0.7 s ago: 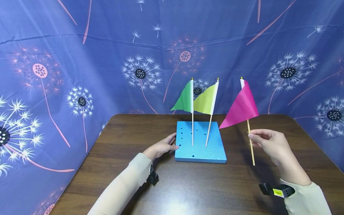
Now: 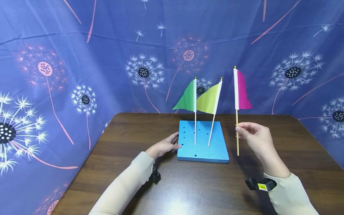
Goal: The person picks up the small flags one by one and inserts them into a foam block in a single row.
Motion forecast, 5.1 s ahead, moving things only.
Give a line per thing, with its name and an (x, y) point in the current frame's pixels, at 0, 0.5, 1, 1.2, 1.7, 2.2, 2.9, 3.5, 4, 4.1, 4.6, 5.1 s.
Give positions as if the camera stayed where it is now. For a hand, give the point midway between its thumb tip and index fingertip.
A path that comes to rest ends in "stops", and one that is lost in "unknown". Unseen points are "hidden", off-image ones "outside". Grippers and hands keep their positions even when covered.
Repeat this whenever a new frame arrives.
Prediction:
pink triangular flag on a wooden stick: (239, 99) (230, 91) (215, 89) (210, 89) (203, 92) (197, 95) (192, 99) (186, 101) (185, 101) (184, 101) (184, 101) hidden
right hand: (242, 127) (228, 121) (211, 119) (206, 118) (195, 119) (188, 122) (185, 124) (182, 126) stops

